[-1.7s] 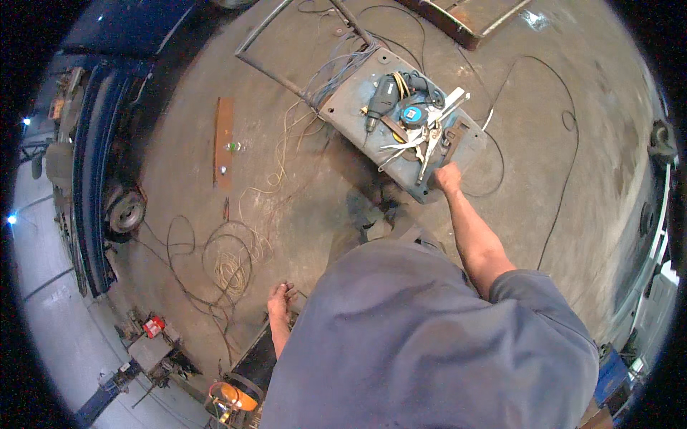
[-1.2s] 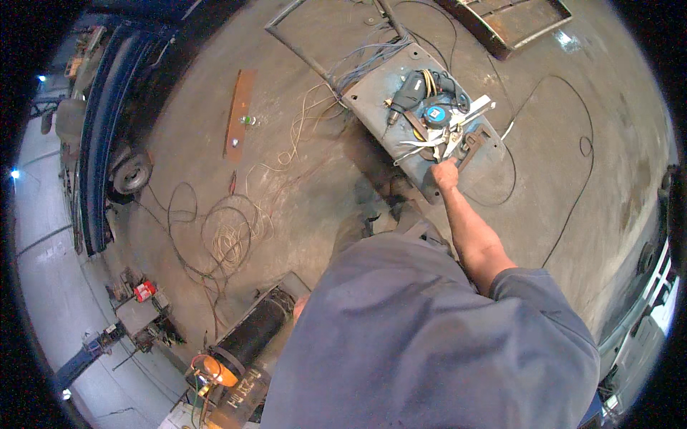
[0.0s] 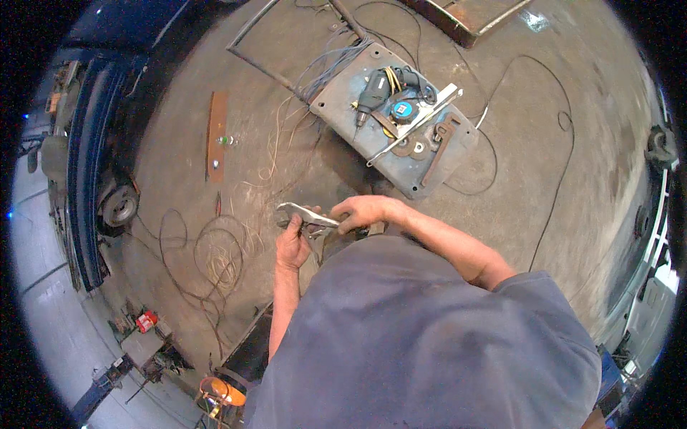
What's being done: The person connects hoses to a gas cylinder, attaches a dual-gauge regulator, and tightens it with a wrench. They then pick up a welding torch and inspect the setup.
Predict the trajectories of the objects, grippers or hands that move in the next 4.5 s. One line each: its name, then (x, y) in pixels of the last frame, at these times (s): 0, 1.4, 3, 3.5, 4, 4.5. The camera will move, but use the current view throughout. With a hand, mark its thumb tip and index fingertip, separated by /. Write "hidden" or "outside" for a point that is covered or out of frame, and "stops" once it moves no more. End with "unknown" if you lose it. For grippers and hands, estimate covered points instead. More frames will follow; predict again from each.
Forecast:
silver locking pliers: (307, 217) (288, 226) stops
long double-ended ring wrench: (414, 129) (334, 80) (312, 113) (368, 99) (423, 112) (421, 109)
left hand: (297, 215)/(310, 209) (269, 224)/(279, 216) stops
right hand: (344, 228)/(336, 219) (391, 142)/(378, 116) (360, 175)/(343, 144) (391, 142)/(377, 120) (426, 146)/(416, 122) (424, 144)/(410, 123)

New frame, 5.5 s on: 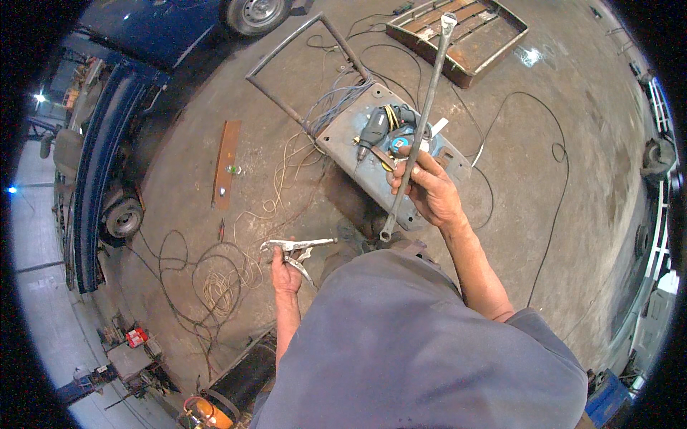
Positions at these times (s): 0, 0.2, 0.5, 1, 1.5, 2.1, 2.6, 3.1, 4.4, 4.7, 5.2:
silver locking pliers: (293, 247) (294, 247) (294, 247) (293, 247) (292, 246) (293, 247) (293, 249) (293, 264) (282, 303) (287, 305) (290, 292)
long double-ended ring wrench: (422, 127) (421, 127) (420, 126) (417, 126) (416, 140) (417, 143) (427, 174) (412, 167) (401, 159) stops
left hand: (275, 247)/(287, 240) (276, 247)/(286, 240) (276, 247)/(287, 240) (276, 247)/(287, 240) (276, 246)/(287, 239) (274, 247)/(286, 240) (275, 249)/(285, 241) (276, 265)/(286, 258) (267, 309)/(273, 300) (274, 314)/(280, 305) (276, 300)/(283, 291)
right hand: (415, 167)/(401, 151) (414, 167)/(400, 152) (411, 167)/(397, 152) (408, 169)/(394, 154) (413, 167)/(400, 151) (414, 165)/(405, 149) (418, 184)/(421, 177) (408, 172)/(411, 171) (381, 177)/(378, 183) (378, 182)/(375, 185) (376, 187)/(374, 188)

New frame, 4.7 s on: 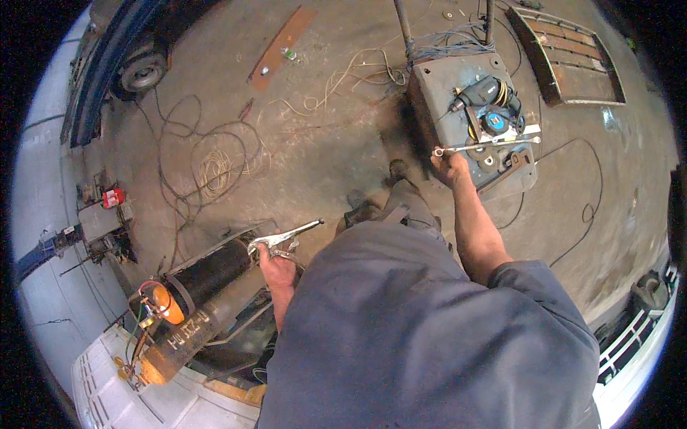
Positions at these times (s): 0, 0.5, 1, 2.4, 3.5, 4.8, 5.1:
silver locking pliers: (279, 239) (288, 227) (283, 223) (176, 223) (144, 298) (151, 306) (155, 304)
left hand: (260, 245)/(271, 235) (269, 231)/(280, 222) (265, 225)/(276, 216) (174, 230)/(184, 221) (137, 298)/(136, 295) (144, 303)/(148, 304) (148, 301)/(149, 300)
right hand: (446, 148)/(440, 148) (441, 152)/(438, 151) (436, 171)/(434, 175) (181, 218)/(187, 216) (134, 280)/(135, 281) (141, 291)/(142, 302) (147, 285)/(143, 299)

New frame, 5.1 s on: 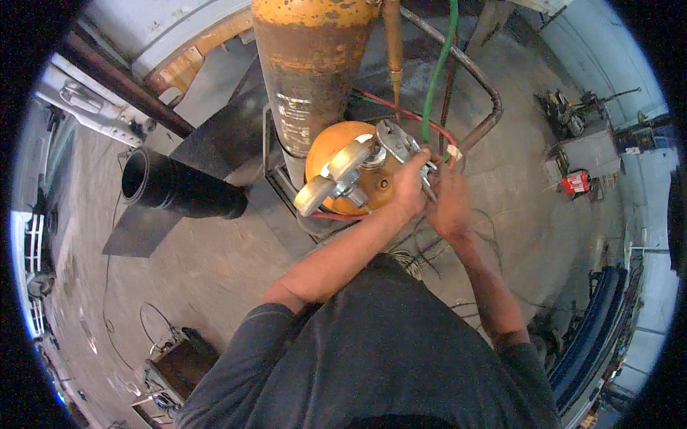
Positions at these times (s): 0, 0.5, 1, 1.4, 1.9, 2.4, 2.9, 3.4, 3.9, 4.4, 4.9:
silver locking pliers: (405, 152) (398, 155) (398, 154) (398, 153) (399, 149) (402, 150) (414, 155) (417, 154) (414, 155) (423, 161) (428, 145)
left hand: (428, 155)/(429, 152) (422, 159)/(421, 144) (423, 156)/(421, 143) (419, 153)/(420, 146) (420, 146)/(425, 147) (420, 141)/(425, 148) (437, 175)/(437, 175) (286, 168)/(292, 165) (381, 153)/(392, 124) (388, 152)/(403, 141) (379, 159)/(395, 148)
right hand: (430, 200)/(443, 159) (427, 196)/(441, 152) (430, 194)/(444, 153) (429, 196)/(441, 156) (434, 196)/(450, 164) (436, 191)/(448, 169) (435, 199)/(454, 173) (480, 177)/(470, 167) (481, 178)/(467, 170) (499, 204)/(494, 194) (506, 184)/(500, 177)

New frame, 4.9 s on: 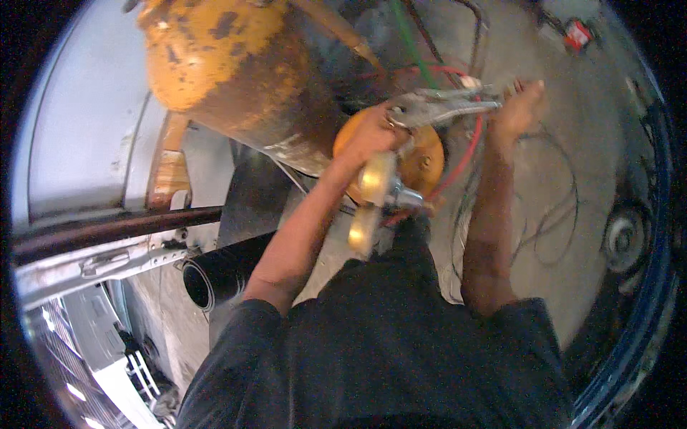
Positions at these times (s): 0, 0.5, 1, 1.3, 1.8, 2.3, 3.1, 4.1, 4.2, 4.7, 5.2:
silver locking pliers: (440, 106) (424, 99) (422, 108) (424, 109) (427, 105) (421, 117) (449, 132) (440, 145) (438, 146) (436, 136) (432, 126)
left hand: (404, 152)/(411, 130) (402, 146)/(409, 130) (407, 148)/(408, 136) (404, 150)/(406, 133) (400, 151)/(398, 120) (360, 125)/(378, 117) (394, 165)/(399, 133) (379, 132)/(393, 127) (384, 134)/(396, 129) (379, 140)/(385, 138) (398, 135)/(399, 130)
right hand: (539, 102)/(526, 95) (492, 60)/(492, 57) (472, 63)/(455, 63) (467, 64)/(451, 63) (468, 68)/(451, 65) (479, 106)/(463, 101) (478, 158)/(470, 158) (476, 159)/(469, 160) (476, 159)/(469, 161) (475, 135)/(465, 133) (437, 272)/(433, 267)

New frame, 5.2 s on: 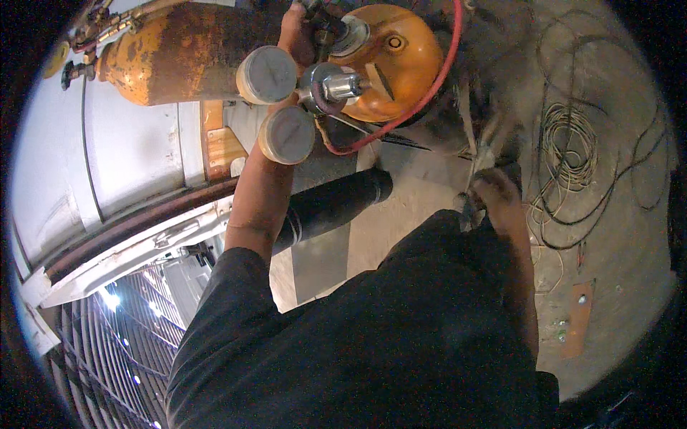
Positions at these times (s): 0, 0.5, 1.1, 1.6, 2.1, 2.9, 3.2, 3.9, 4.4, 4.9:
left hand: (301, 10)/(328, 6) (299, 16)/(325, 6) (304, 11)/outside (310, 15)/(327, 1) (316, 22)/(326, 8) (307, 17)/(327, 7) (306, 13)/(327, 4) (301, 12)/(330, 5) (317, 13)/(333, 7) (270, 11)/outside
right hand: (481, 179)/(479, 174) (456, 156)/(458, 131) (387, 103)/(390, 88) (400, 101)/(386, 86) (390, 87)/(374, 138) (363, 82)/(354, 109) (361, 95)/(353, 116) (384, 116)/(393, 113) (414, 47)/(407, 33) outside

